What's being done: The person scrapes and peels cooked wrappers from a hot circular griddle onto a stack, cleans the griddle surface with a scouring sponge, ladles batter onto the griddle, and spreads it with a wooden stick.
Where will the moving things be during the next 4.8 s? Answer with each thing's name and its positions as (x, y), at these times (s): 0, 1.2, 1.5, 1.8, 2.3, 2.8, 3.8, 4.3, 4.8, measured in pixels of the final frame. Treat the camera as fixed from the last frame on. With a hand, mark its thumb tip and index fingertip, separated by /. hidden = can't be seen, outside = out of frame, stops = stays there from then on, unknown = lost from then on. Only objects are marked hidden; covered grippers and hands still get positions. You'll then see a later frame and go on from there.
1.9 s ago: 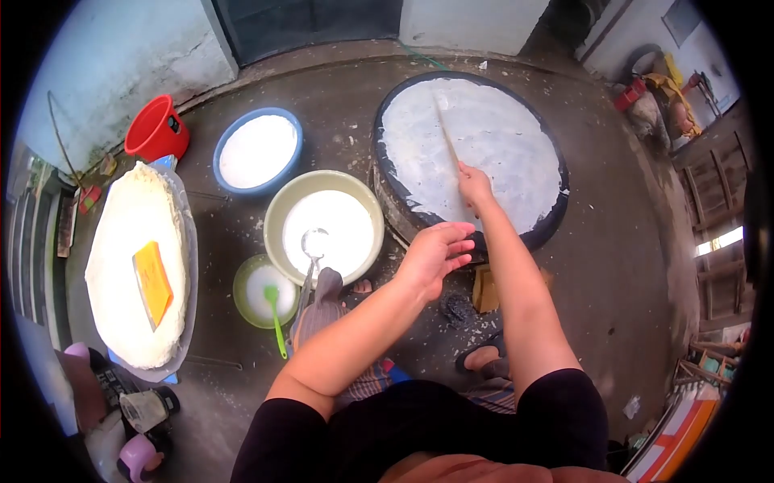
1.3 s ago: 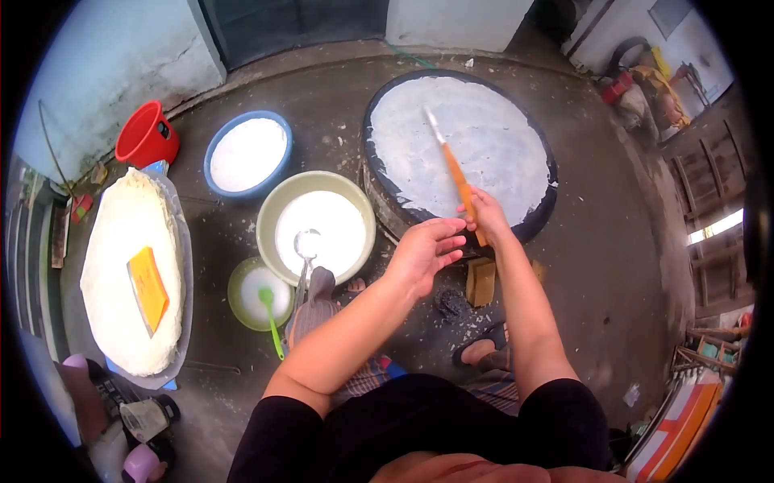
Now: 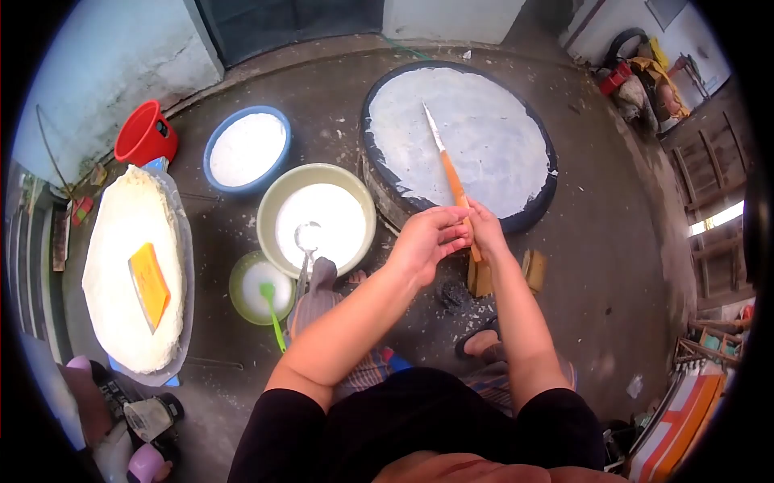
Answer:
wooden spreading stick: (452, 178) (504, 226) (516, 246) (518, 231) (522, 248) (524, 200) (522, 201) (457, 183) (440, 162)
left hand: (455, 214)/(465, 212) (460, 227)/(464, 224) (462, 230)/(469, 226) (466, 234)/(473, 231) (468, 240)/(476, 238) stops
right hand: (469, 209)/(458, 200) (512, 262)/(506, 251) (519, 283)/(515, 271) (515, 270)/(521, 256) (525, 285)/(525, 272) (530, 225)/(527, 214) (529, 220)/(525, 211) (479, 213)/(472, 204) (452, 200)/(450, 184)

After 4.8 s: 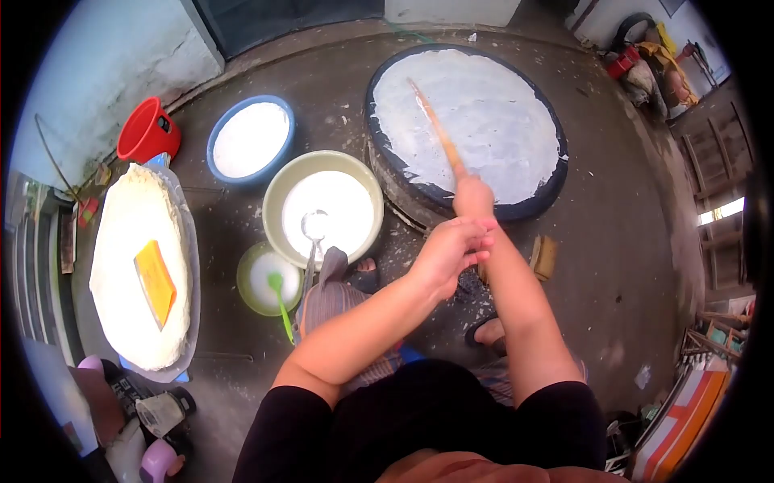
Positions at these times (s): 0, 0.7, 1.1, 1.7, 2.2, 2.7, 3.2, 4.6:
wooden spreading stick: (447, 146) (460, 156) (370, 215) (358, 217) stops
yellow scraper with metal blade: (155, 283) (155, 283) (155, 283) (155, 283) (148, 279) (133, 259) (449, 309) (473, 251)
left hand: (482, 225)/(490, 224) (469, 224)/(477, 219) (463, 221)/(475, 217) (392, 179)/(399, 163) (180, 275)/(155, 283) (126, 277)/(123, 283) (443, 322)/(454, 298) (382, 168)/(382, 165)
right hand: (461, 186)/(458, 169) (460, 193)/(459, 182) (382, 237)/(379, 225) (422, 310)/(420, 300) (427, 319)/(423, 310) (415, 306)/(413, 291) (459, 320)/(457, 298) (488, 256)/(496, 244)

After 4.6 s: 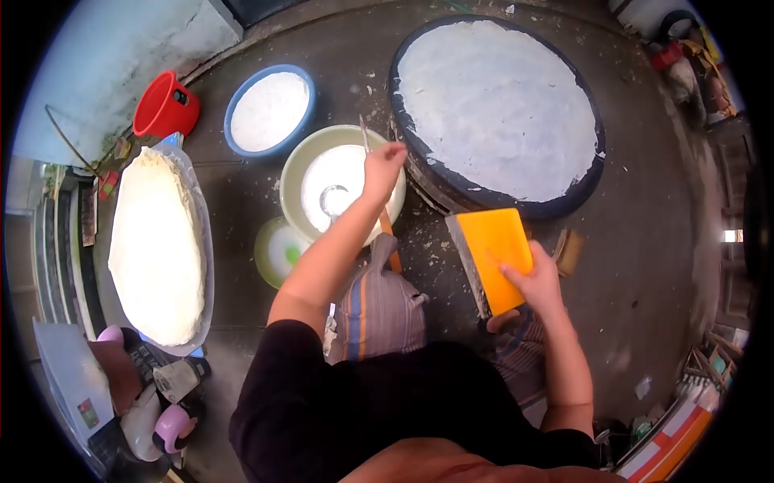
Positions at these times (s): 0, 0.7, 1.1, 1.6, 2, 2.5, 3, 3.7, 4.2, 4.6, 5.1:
yellow scraper with metal blade: (491, 258) (492, 257) (484, 273) (519, 257) (604, 193) (595, 104) (555, 39) (432, 186) (580, 176) (552, 226) (513, 306)
left hand: (403, 153)/(404, 149) (404, 101)/(401, 100) (271, 218)/(265, 220) (286, 237)/(284, 230) (337, 299)/(331, 271) (361, 252)/(351, 230) (383, 201)/(374, 184) (366, 250)/(355, 230) (346, 298)/(342, 276) (354, 308)/(353, 286) (397, 303)/(393, 276)
right hand: (506, 264)/(516, 251) (504, 269)/(513, 255) (499, 282)/(507, 266) (535, 261)/(543, 242) (611, 197)/(621, 195) (607, 107)/(619, 98) (571, 43)/(573, 27) (415, 185)/(409, 188) (586, 184)/(593, 178) (552, 233)/(567, 231) (517, 310)/(526, 282)

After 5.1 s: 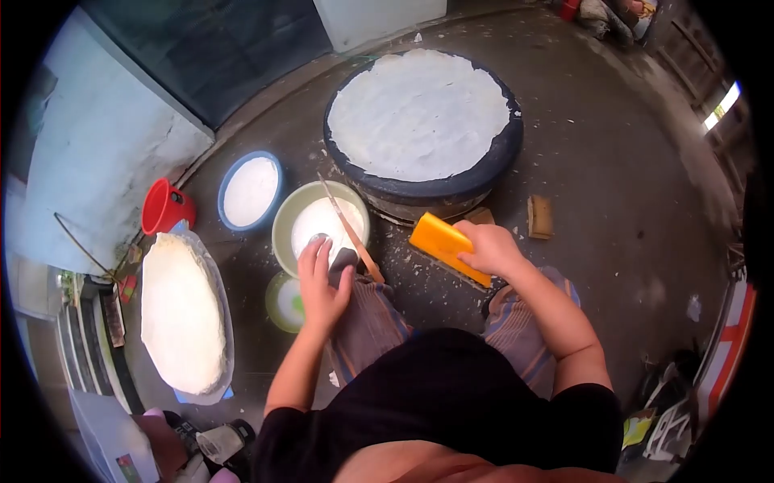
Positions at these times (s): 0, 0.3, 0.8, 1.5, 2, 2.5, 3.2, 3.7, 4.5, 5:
yellow scraper with metal blade: (447, 249) (431, 258) (423, 275) (424, 278) (420, 276) (420, 271) (421, 275) (419, 275) (444, 245) (438, 219)
thin round white wrapper: (417, 115) (417, 115) (417, 115) (421, 116) (423, 106) (429, 89) (422, 100) (418, 113) (417, 145) (335, 132)
left hand: (345, 269)/(330, 244) (399, 208)/(396, 183) (455, 181)/(454, 158) (407, 176)/(410, 172) (406, 137)/(403, 140) (419, 113)/(418, 108) (413, 145)/(414, 138) (370, 142)/(361, 151) (355, 191)/(356, 193) (269, 91)/(268, 87)
right hand: (459, 254)/(457, 229) (450, 268)/(443, 250) (441, 279)/(439, 276) (442, 283)/(439, 280) (439, 281)/(436, 277) (440, 277)/(437, 273) (440, 281)/(437, 279) (438, 278)/(436, 277) (461, 259)/(462, 247) (460, 159)/(459, 146)

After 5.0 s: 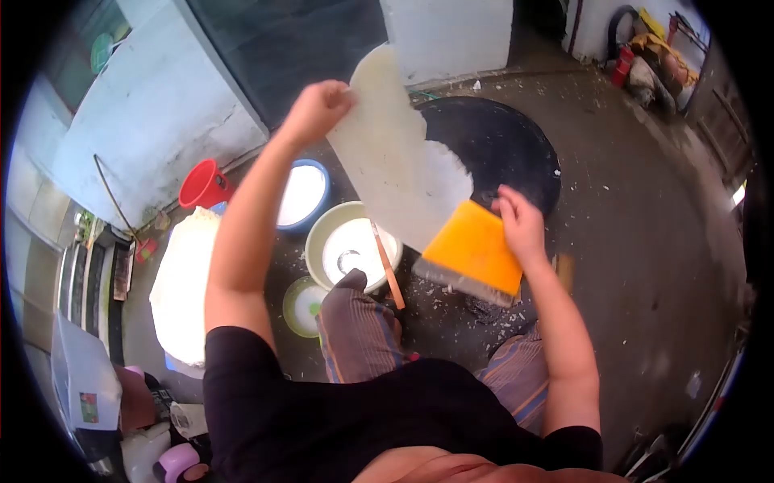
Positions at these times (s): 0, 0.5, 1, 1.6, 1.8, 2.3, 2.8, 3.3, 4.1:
yellow scraper with metal blade: (472, 251) (342, 149) (238, 297) (370, 237) (406, 214) (378, 217) (349, 237) (247, 266) (217, 292)
thin round white wrapper: (393, 157) (298, 186) (168, 262) (201, 291) stops
left hand: (350, 105)/(349, 101) (179, 162)/(183, 155) (145, 336)/(138, 321) (186, 362)/(185, 355) (189, 360)/(189, 356) (216, 331)/(205, 322) (214, 333)/(203, 324) (242, 297)/(247, 298) (330, 381)/(329, 376)
right hand: (501, 201)/(501, 190) (330, 93)/(331, 82) (212, 256)/(194, 243) (362, 194)/(359, 171) (406, 183)/(410, 183) (383, 201)/(384, 216) (356, 220)/(353, 233) (273, 283)/(277, 271) (440, 313)/(438, 311)

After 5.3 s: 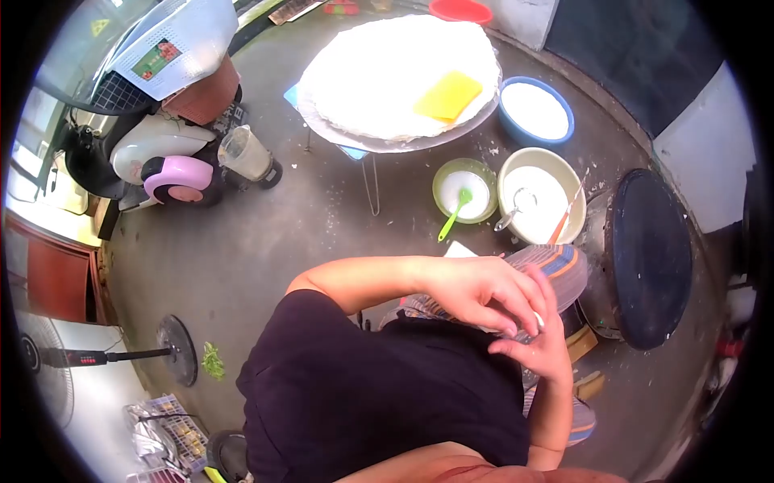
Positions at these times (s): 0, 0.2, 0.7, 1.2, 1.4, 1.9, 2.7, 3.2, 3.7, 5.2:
off-white cloth: (460, 256) (481, 319) (546, 312) (609, 442) (609, 440) (629, 443) (642, 457) (646, 427) (570, 460) (400, 251)
left hand: (511, 328)/(533, 329) (533, 322)/(575, 312) (562, 261)/(598, 232) (464, 433)/(622, 430) (550, 452)/(628, 429) (570, 431)/(609, 425) (612, 421)/(643, 433) (573, 455)/(565, 443) (545, 444)/(546, 442) (397, 243)/(386, 234)
right hand: (498, 353)/(535, 275) (497, 369)/(514, 300) (566, 350)/(555, 325) outside outside unknown

